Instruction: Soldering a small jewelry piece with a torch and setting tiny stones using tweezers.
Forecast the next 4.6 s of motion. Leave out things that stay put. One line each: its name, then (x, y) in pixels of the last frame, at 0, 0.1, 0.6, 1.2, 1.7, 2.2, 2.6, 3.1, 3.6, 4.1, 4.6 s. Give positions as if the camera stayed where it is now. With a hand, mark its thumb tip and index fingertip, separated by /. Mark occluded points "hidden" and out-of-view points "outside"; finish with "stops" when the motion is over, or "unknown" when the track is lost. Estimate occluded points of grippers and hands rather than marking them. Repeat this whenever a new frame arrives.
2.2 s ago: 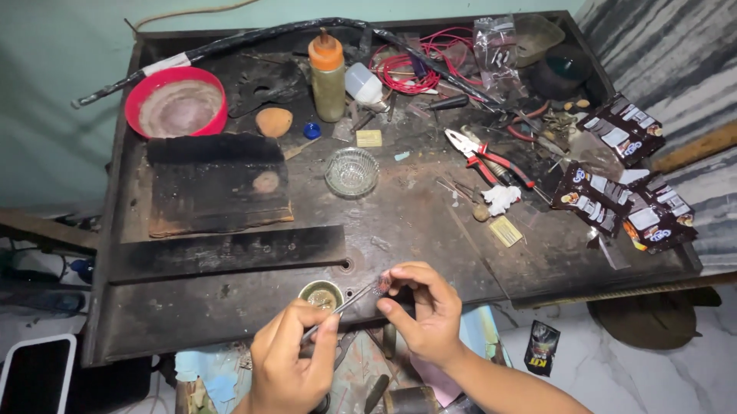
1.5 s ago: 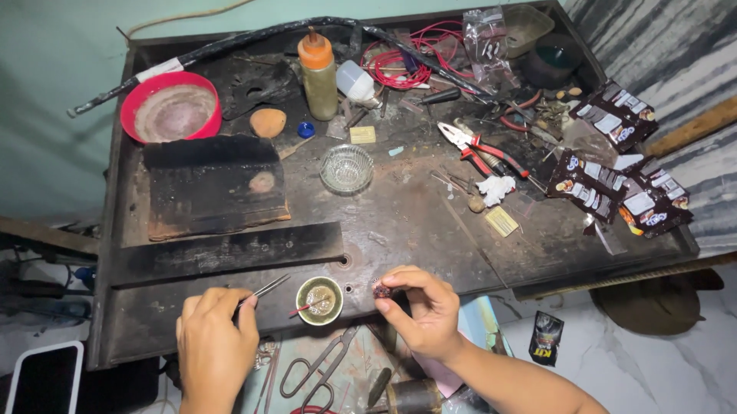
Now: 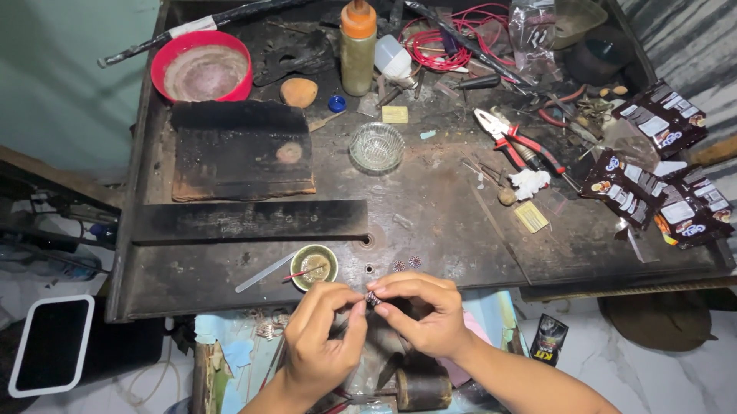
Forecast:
small copper-colored jewelry piece: (372, 299) (372, 300) (371, 302) (374, 310) (374, 315) (376, 318) (378, 318) (379, 321) (378, 317) (382, 299) (380, 303)
left hand: (360, 301)/(358, 300) (359, 302)/(359, 301) (360, 305)/(360, 303) (364, 309)/(364, 311) (364, 315)/(364, 315) (365, 319)/(365, 317) (367, 320)/(367, 316) (368, 324)/(370, 320) (366, 324)/(368, 320) (367, 313)/(368, 313) (370, 314)/(371, 312)
right hand: (377, 305)/(378, 296) (376, 307)/(377, 297) (375, 309)/(376, 299) (374, 316)/(375, 304) (374, 322)/(377, 312) (376, 325)/(379, 315) (377, 326)/(382, 317) (380, 330)/(380, 321) (384, 324)/(386, 316) (380, 311)/(381, 302) (380, 310)/(382, 306)

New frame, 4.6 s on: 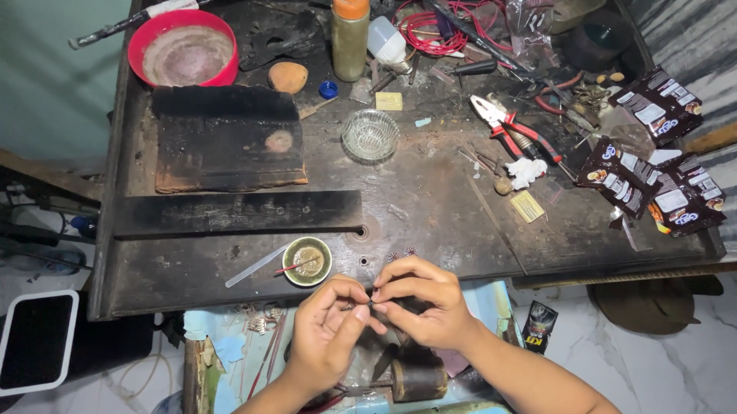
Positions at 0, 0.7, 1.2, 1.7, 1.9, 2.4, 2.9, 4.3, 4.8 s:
small copper-colored jewelry piece: (375, 296) (373, 300) (373, 299) (373, 298) (374, 299) (376, 289) (375, 280) (375, 288) (373, 295)
left hand: (365, 307)/(366, 305) (366, 308)/(364, 316) (366, 307)/(364, 315) (366, 306)/(363, 313) (366, 305)/(363, 312) (365, 300)/(364, 306) (365, 290)/(368, 283) (363, 305)/(361, 310) (365, 306)/(363, 310)
right hand: (376, 303)/(378, 299) (376, 307)/(376, 305) (375, 307)/(374, 303) (376, 305)/(376, 301) (376, 304)/(376, 301) (380, 294)/(378, 285) (382, 287)/(379, 277) (376, 301)/(375, 296) (376, 302)/(377, 300)

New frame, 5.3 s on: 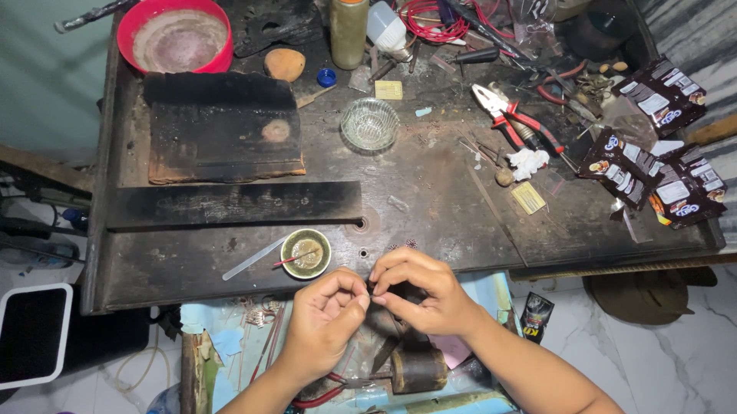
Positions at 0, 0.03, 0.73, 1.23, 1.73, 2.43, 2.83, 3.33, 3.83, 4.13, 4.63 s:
small copper-colored jewelry piece: (374, 289) (374, 289) (374, 288) (374, 287) (375, 288) (392, 255) (384, 259) (375, 275) (376, 283) (376, 287) (376, 278)
left hand: (366, 298)/(364, 303) (366, 298)/(364, 303) (366, 298)/(365, 303) (366, 296)/(364, 301) (366, 297)/(365, 302) (367, 278)/(366, 276) (366, 277)/(367, 268) (367, 286)/(367, 282) stops
right hand: (376, 296)/(378, 292) (376, 296)/(378, 292) (378, 294)/(378, 291) (378, 294)/(378, 289) (379, 294)/(379, 290) (397, 259)/(395, 251) (391, 264)/(389, 254) (381, 280)/(382, 273) (378, 289)/(378, 278) (378, 292)/(379, 283) (379, 284)/(379, 275)

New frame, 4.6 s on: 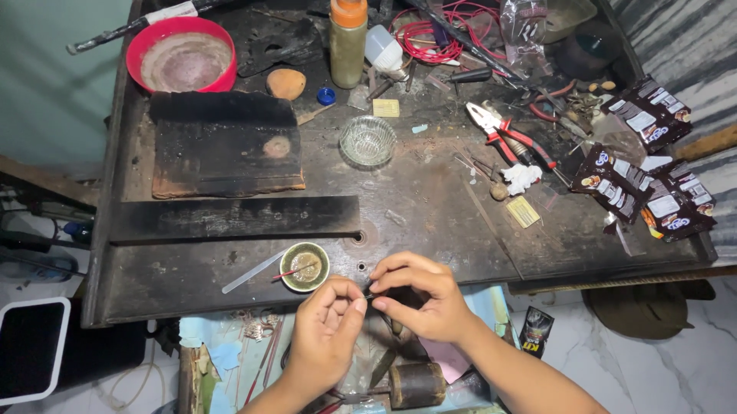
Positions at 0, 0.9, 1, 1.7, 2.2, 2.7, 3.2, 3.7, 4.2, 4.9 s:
small copper-colored jewelry piece: (372, 293) (371, 295) (370, 296) (372, 297) (371, 298) (371, 298) (371, 297) (370, 297) (371, 296) (384, 264)
left hand: (362, 300)/(363, 302) (366, 304)/(366, 309) (365, 305)/(365, 309) (366, 306)/(365, 309) (365, 305)/(366, 310) (365, 305)/(365, 312) (363, 305)/(363, 310) (362, 305)/(362, 310) (364, 304)/(362, 309) (356, 292)/(354, 290)
right hand: (375, 299)/(375, 290) (375, 304)/(375, 296) (374, 302)/(376, 297) (376, 302)/(377, 299) (376, 304)/(375, 301) (376, 304)/(376, 301) (376, 304)/(376, 300) (377, 303)/(375, 299) (377, 302)/(376, 298) (389, 269)/(384, 260)

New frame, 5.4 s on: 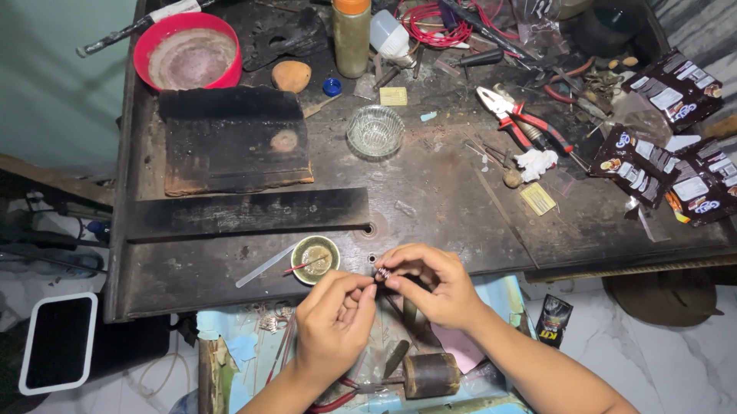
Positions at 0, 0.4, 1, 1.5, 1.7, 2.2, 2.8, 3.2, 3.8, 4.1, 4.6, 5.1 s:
small copper-colored jewelry piece: (382, 274) (380, 281) (388, 278) (381, 292) (380, 293) (381, 295) (380, 293) (381, 293) (379, 292) (379, 292) (389, 281) (396, 261)
left hand: (371, 288)/(372, 283) (372, 290)/(372, 285) (369, 294)/(370, 298) (372, 301)/(372, 306) (373, 301)/(371, 308) (375, 301)/(373, 308) (373, 302)/(373, 307) (373, 301)/(373, 307) (374, 300)/(372, 307) (374, 301)/(373, 308) (374, 300)/(372, 306) (367, 281)/(366, 276)
right hand: (389, 279)/(387, 264) (383, 290)/(382, 275) (393, 280)/(389, 275) (383, 299)/(385, 293) (383, 300)/(385, 295) (385, 300)/(384, 296) (385, 298)/(385, 296) (385, 298)/(385, 294) (384, 298)/(385, 295) (386, 298)/(385, 295) (394, 284)/(396, 277) (400, 273)/(405, 247)

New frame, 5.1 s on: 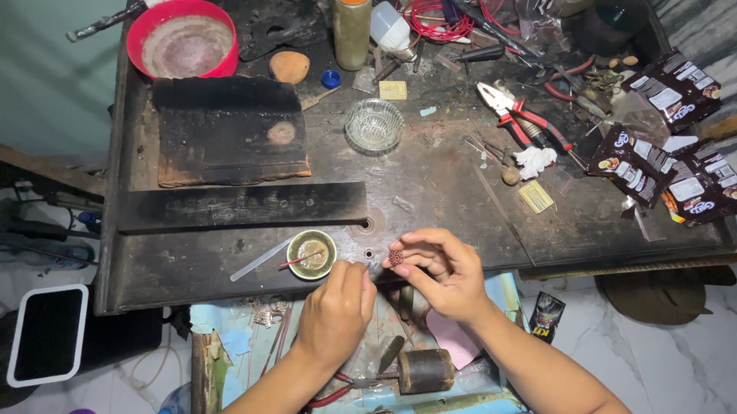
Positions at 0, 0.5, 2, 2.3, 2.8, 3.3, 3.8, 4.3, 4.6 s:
small copper-colored jewelry piece: (395, 258) (403, 262) (406, 258) (406, 262) (404, 274) (401, 280) stops
thin red-handled needle file: hidden hidden hidden hidden (395, 332) (394, 334) (394, 337) (387, 343) (386, 346)
left hand: (365, 277)/(364, 272) (364, 280)/(366, 271) (384, 317)/(391, 314) (397, 335)/(407, 330) (395, 320)/(394, 309) (398, 323)/(397, 310) (398, 323)/(398, 310) (395, 320)/(398, 310) (393, 320)/(397, 312)
right hand: (399, 269)/(405, 243) (403, 265)/(408, 267) (405, 258)/(413, 255) (404, 262)/(414, 258) (399, 276)/(414, 273) (398, 280)/(411, 278) (399, 280)/(405, 276) stops

